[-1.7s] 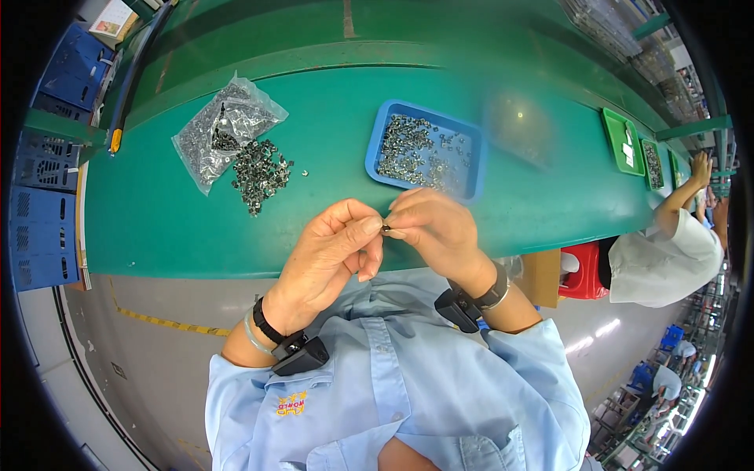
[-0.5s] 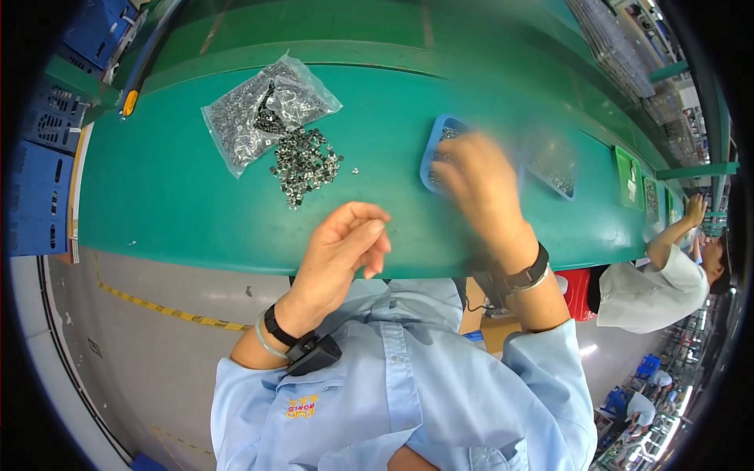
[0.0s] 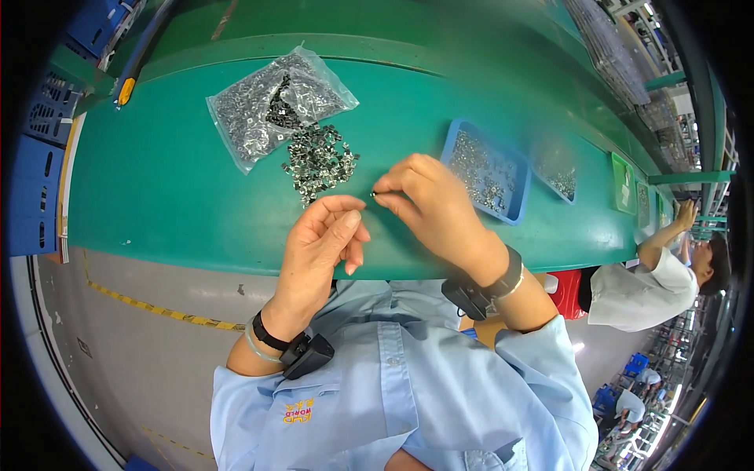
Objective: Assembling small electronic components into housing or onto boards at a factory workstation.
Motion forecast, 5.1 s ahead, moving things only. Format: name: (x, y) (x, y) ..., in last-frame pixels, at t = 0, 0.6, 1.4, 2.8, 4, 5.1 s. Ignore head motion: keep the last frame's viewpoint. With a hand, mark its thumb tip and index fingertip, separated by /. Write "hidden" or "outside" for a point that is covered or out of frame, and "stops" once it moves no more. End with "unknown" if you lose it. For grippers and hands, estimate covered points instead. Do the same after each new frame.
small dark metal component: (373, 193) (442, 233) (461, 232) (467, 241) (474, 243) (477, 234)
left hand: (353, 215)/(363, 211) (428, 228)/(437, 233) (449, 226)/(451, 235) (454, 232)/(454, 241) (463, 231)/(459, 240) (471, 225)/(467, 237)
right hand: (384, 200)/(386, 187) (442, 241)/(453, 230) (454, 241)/(464, 232) (459, 246)/(469, 237) (465, 248)/(475, 240) (469, 241)/(474, 232)

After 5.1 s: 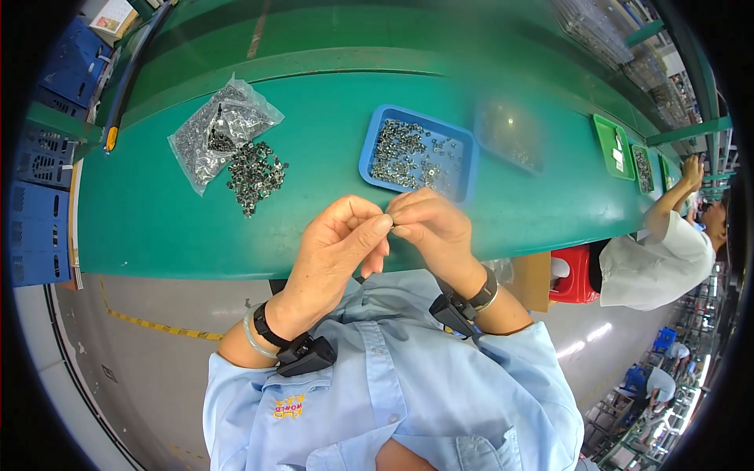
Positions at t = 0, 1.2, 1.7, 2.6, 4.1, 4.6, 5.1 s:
small dark metal component: hidden (308, 193) (349, 216) (368, 223) (385, 227) (386, 231) (387, 221)
left hand: (378, 214)/(383, 227) (290, 202)/(303, 198) (335, 211)/(349, 217) (357, 219)/(363, 224) (366, 219)/(377, 224) (372, 224)/(377, 229) (369, 216)/(388, 219)
right hand: (394, 231)/(397, 221) (316, 206)/(315, 187) (357, 230)/(360, 213) (377, 235)/(375, 225) (387, 235)/(392, 225) (389, 240)/(393, 229) (388, 228)/(393, 217)

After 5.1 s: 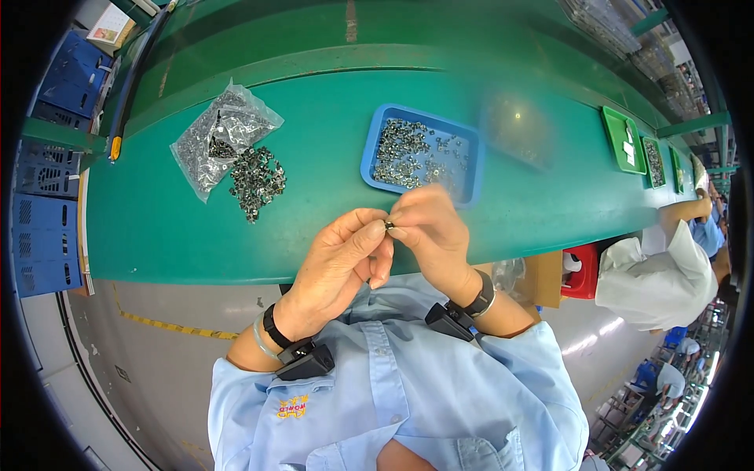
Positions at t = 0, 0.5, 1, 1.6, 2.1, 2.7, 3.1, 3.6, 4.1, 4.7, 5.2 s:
small dark metal component: (389, 225) (375, 218) (368, 218) (364, 213) (376, 217) (376, 214) (378, 215) (381, 218) (382, 220) hidden hidden
left hand: (370, 221)/(390, 223) (361, 219)/(373, 214) (356, 220)/(363, 219) (359, 223)/(356, 215) (365, 229)/(366, 218) (364, 228)/(368, 212) (368, 228)/(370, 208) (367, 228)/(376, 213) (368, 231)/(378, 213) (383, 222)/(386, 195) (270, 212)/(252, 174)
right hand: (390, 232)/(394, 221) (382, 225)/(382, 212) (376, 227)/(375, 211) (375, 225)/(374, 211) (384, 225)/(384, 212) (384, 225)/(382, 214) (387, 219)/(377, 214) (390, 220)/(380, 217) (390, 226)/(387, 220) (442, 161)/(442, 154) (430, 150)/(429, 143)

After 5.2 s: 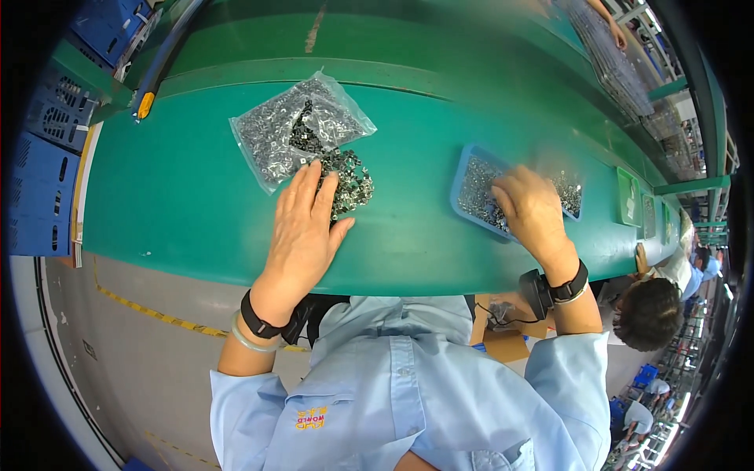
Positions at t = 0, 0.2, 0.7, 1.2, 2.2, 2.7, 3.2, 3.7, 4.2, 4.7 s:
small dark metal component: hidden hidden hidden (399, 205) (454, 253) (457, 249) (458, 250) (466, 249) (475, 256) (473, 260)
pile of small metal components: (339, 181) (345, 178) (356, 188) stops
left hand: (343, 218)/(336, 176) (359, 225)/(359, 182) (353, 238)/(361, 202) (369, 229)/(370, 212) (444, 246)/(454, 251) (452, 244)/(456, 251) (453, 244)/(453, 250) (461, 242)/(457, 251) (464, 245)/(470, 257) (467, 250)/(467, 260)
right hand: (505, 190)/(503, 184) (446, 170)/(435, 158) (413, 185)/(406, 174) (408, 213)/(405, 200) (461, 260)/(468, 241) (464, 259)/(472, 250) (462, 258)/(471, 251) (467, 258)/(477, 250) (472, 263)/(484, 255) (472, 264)/(479, 259)

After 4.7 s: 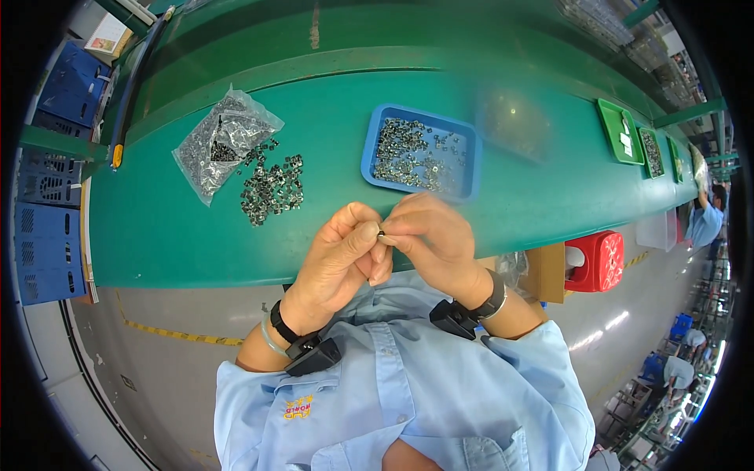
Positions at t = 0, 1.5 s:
left hand: (363, 222)/(373, 233) (379, 212)/(384, 228)

